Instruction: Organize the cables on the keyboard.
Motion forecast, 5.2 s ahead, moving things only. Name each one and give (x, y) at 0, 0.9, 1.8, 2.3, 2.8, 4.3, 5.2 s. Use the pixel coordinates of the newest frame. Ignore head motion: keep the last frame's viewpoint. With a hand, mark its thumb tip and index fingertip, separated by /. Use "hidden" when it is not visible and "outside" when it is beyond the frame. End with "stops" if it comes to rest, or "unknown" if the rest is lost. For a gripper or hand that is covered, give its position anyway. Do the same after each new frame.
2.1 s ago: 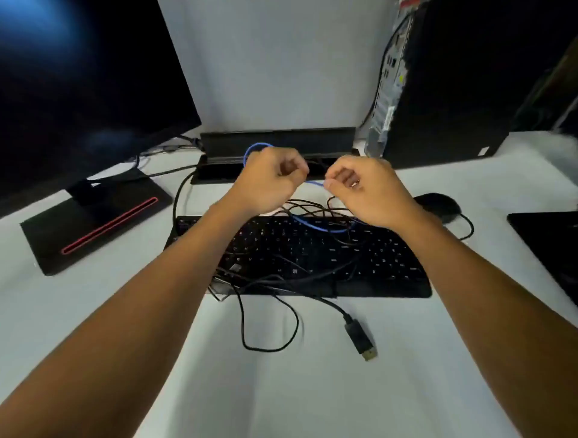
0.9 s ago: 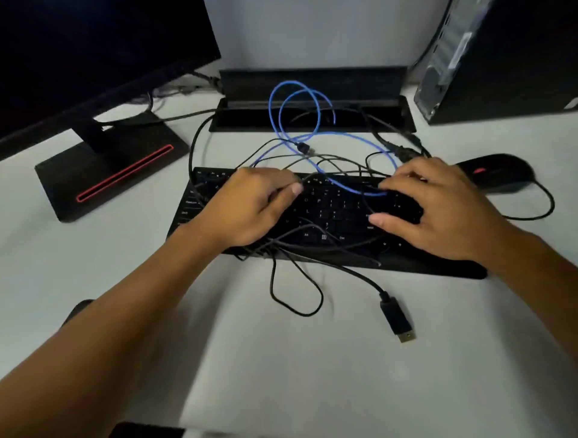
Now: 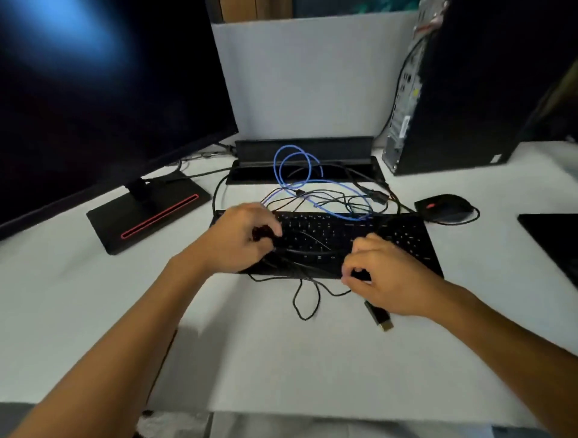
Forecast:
thin black mouse cable: (330, 199) (343, 199) (361, 198) (367, 199) (357, 196) (402, 166) (437, 217)
black DisplayPort adapter cable: (372, 309) (358, 276) stops
thick black power cable: (303, 253) (316, 255) (316, 255) (316, 255) (316, 255) (310, 286) (312, 285)
left hand: (266, 243)/(280, 237) (282, 226)/(281, 236) (262, 203)/(270, 205) (252, 176)/(269, 174) (271, 156)/(283, 136) (359, 274)/(366, 245) (327, 252)/(337, 243)
right hand: (341, 276)/(345, 277) (364, 214)/(363, 203) (391, 194)/(387, 194) (406, 205)/(402, 203) (395, 215)/(391, 215) (500, 30)/(449, 67) (441, 118)/(417, 161)

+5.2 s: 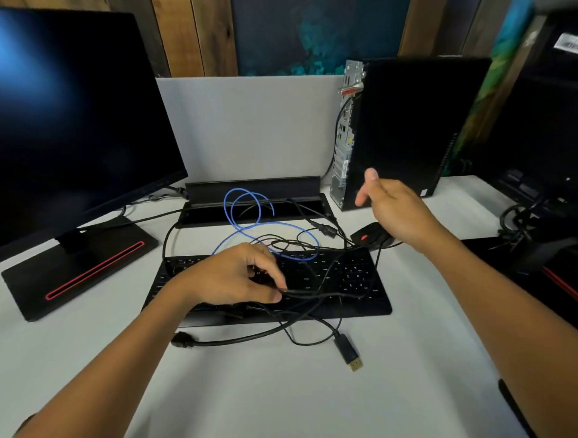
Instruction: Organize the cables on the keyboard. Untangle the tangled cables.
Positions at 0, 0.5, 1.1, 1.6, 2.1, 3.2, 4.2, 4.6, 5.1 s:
black mouse with red wheel: (372, 236) (372, 236) (372, 236) (362, 229) (360, 236) (367, 227) (367, 227) (370, 230) (390, 241)
thin black mouse cable: (377, 255) (296, 218) (267, 184) (312, 123) (341, 237) (303, 249) (358, 258) (355, 249) (338, 245)
thick black power cable: (271, 331) (271, 331) (271, 331) (271, 331) (271, 331) (271, 331) (280, 329) (282, 330) (278, 332)
left hand: (281, 297)/(290, 287) (283, 232)/(285, 226) (151, 168)/(163, 185) (275, 224)/(275, 217) (260, 270)/(262, 244) (184, 224)/(200, 211) (344, 261)/(338, 257) (327, 274)/(301, 273) (287, 249)/(287, 241)
right hand: (370, 169)/(356, 204) (293, 221)/(286, 218) (373, 196)/(367, 221) (411, 67)/(355, 112) (347, 181)/(337, 201) (346, 270)/(343, 250) (374, 265)/(350, 256) (390, 245)/(362, 230) (388, 239)/(392, 234)

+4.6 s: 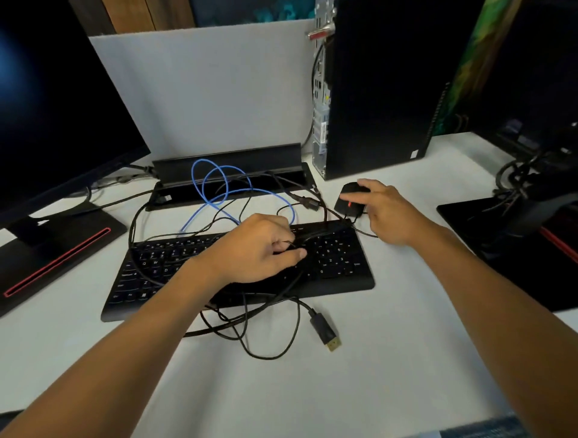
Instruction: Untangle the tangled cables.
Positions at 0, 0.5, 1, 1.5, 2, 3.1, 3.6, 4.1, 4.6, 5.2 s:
black mouse with red wheel: (352, 199) (374, 209) (387, 213) (399, 210) stops
thin black mouse cable: (330, 221) (313, 218) (309, 216) (296, 221) (271, 215) (321, 177) (312, 176) (285, 216) (332, 197) (338, 190)
left hand: (301, 251)/(270, 253) (257, 226)/(258, 217) (223, 215)/(226, 218) (238, 238)/(269, 219) (216, 245)/(210, 236) (130, 205)/(139, 211) (107, 199)/(114, 198) (132, 227)/(125, 244) (138, 246)/(126, 239) (329, 207)/(331, 194)
right hand: (374, 214)/(344, 199) (371, 207)/(377, 201) (387, 211)/(396, 203) (343, 186)/(317, 189) (291, 223)/(278, 225) (352, 161)/(349, 172) (341, 171)/(327, 159) (316, 219)/(296, 201) (369, 172)/(350, 182) (354, 190)/(335, 198)

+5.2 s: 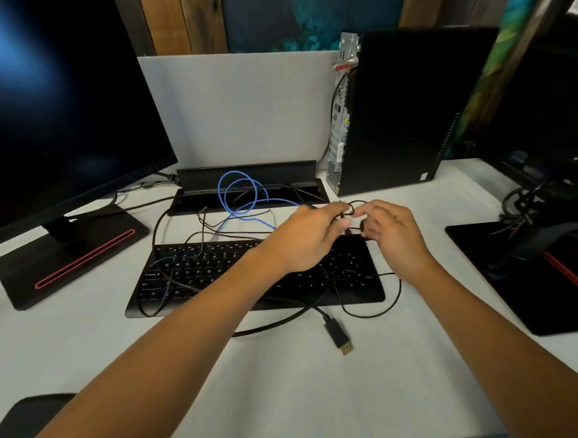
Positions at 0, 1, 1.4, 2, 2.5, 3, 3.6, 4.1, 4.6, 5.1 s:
black mouse with red wheel: (412, 227) (412, 227) (375, 229) (386, 230) stops
thin black mouse cable: (354, 206) (368, 199) (345, 221) (352, 191) (352, 209) (356, 199) (326, 210) (317, 227) (313, 225) (339, 229)
left hand: (346, 221)/(348, 209) (186, 241)/(196, 218) (295, 209)/(303, 174) (320, 134)/(313, 148) (296, 113)/(284, 125) (299, 264)/(315, 253) (303, 226)/(290, 236) (313, 227)/(295, 241) (284, 223)/(280, 234) (270, 226)/(267, 234)
right hand: (370, 207)/(351, 213) (402, 216)/(394, 211) (379, 247)/(379, 214) (397, 178)/(384, 189) (387, 208)/(380, 222) (381, 189)/(377, 199) (337, 210)/(346, 214) (332, 225)/(330, 230) (330, 238)/(342, 236) (378, 201)/(357, 191)

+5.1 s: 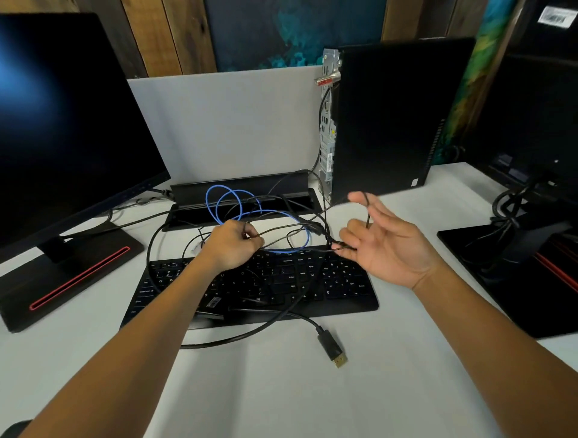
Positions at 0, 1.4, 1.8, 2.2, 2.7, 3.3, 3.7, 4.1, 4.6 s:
thin black mouse cable: (330, 238) (351, 211) (360, 202) (354, 203) (364, 216) (306, 248) (359, 272) (364, 260) (372, 257)
left hand: (263, 238)/(259, 246) (231, 201)/(203, 205) (213, 172)/(198, 178) (246, 118)/(227, 124) (296, 123)/(234, 172) (271, 258)/(276, 233) (212, 222)/(201, 246) (199, 214)/(177, 216) (83, 187)/(82, 218)
right hand: (363, 211)/(344, 201) (389, 228)/(386, 214) (415, 211)/(401, 226) (398, 215)/(389, 210) (409, 167)/(398, 150) (300, 273)/(301, 268) (405, 217)/(400, 226) (422, 201)/(411, 227) (443, 225)/(421, 234)

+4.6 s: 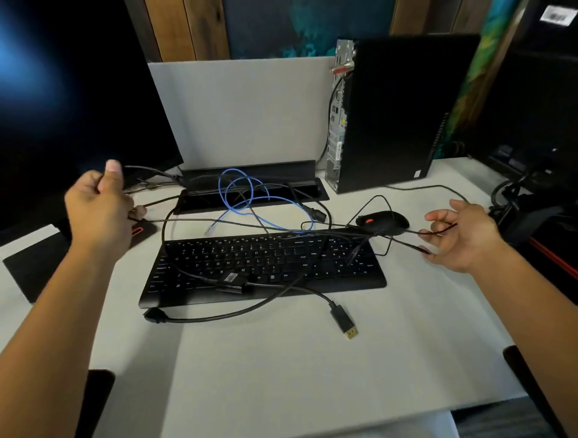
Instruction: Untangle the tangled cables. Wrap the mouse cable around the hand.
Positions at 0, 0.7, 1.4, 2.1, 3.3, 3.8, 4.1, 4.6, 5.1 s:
thin black mouse cable: (384, 235) (352, 205) (382, 243) (315, 221) (308, 231) (321, 230) (318, 232) (320, 242) (353, 241)
left hand: (112, 160)/(111, 190) (151, 196)/(161, 211) (365, 259)/(359, 264) (286, 213)/(288, 223) (298, 243)/(310, 240) (306, 247)/(317, 238) (311, 243)/(323, 239) (310, 250)/(327, 249) (288, 238)/(294, 214)
right hand: (448, 208)/(427, 216) (391, 214)/(386, 206) (396, 193)/(384, 214) (353, 220)/(344, 205) (311, 246)/(321, 229) (333, 225)/(333, 225) (338, 233)/(319, 193) (331, 243)/(328, 236) (414, 171)/(416, 186)

